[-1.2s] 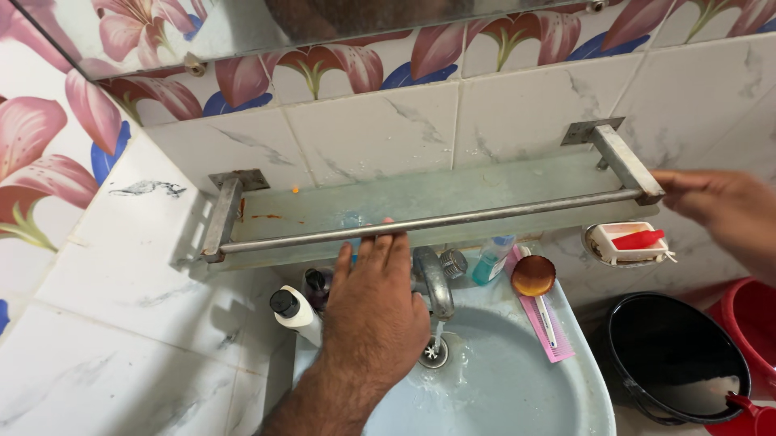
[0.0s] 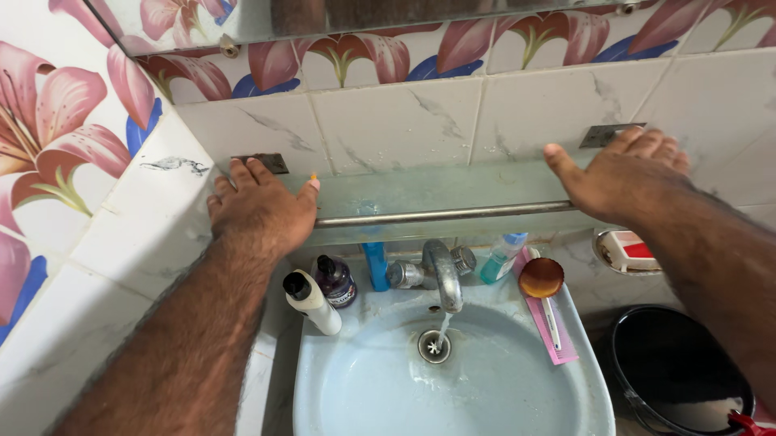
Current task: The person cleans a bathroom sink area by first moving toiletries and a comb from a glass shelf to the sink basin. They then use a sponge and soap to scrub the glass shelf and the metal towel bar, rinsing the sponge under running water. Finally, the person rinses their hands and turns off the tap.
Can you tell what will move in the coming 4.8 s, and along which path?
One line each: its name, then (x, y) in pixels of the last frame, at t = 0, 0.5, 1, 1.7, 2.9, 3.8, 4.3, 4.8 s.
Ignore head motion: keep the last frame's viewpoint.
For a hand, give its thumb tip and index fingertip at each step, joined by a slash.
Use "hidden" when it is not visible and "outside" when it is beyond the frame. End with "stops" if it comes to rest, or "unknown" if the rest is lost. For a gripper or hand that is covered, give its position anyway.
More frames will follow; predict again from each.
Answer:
left hand: (309, 181)/(247, 160) (329, 204)/(294, 192) (428, 199)/(405, 186) (341, 197)/(303, 214) (383, 228)/(336, 224) (463, 246)/(448, 209) (284, 248)/(336, 250) (310, 238)/(387, 198)
right hand: (556, 148)/(635, 127) (550, 164)/(601, 157) (519, 178)/(543, 168) (534, 186)/(572, 197) (535, 183)/(562, 209) (473, 208)/(468, 195) (722, 229)/(629, 219) (619, 209)/(538, 176)

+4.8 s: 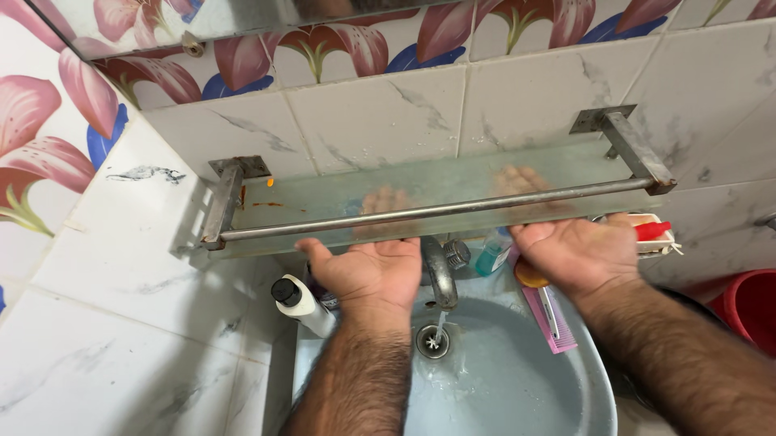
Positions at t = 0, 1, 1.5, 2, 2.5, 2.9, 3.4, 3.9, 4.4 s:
left hand: (297, 242)/(376, 196) (341, 267)/(364, 262) (405, 282)/(423, 274) (418, 302)/(433, 297) (449, 280)/(463, 281) (431, 285)/(455, 284) (409, 293)/(436, 277) (408, 294)/(426, 280) (409, 293)/(428, 277)
right hand: (614, 198)/(531, 167) (534, 261)/(487, 267) (446, 285)/(432, 288) (435, 312)/(428, 305) (460, 295)/(448, 291) (469, 287)/(452, 288) (497, 279)/(458, 276) (487, 280)/(459, 272) (487, 284)/(463, 277)

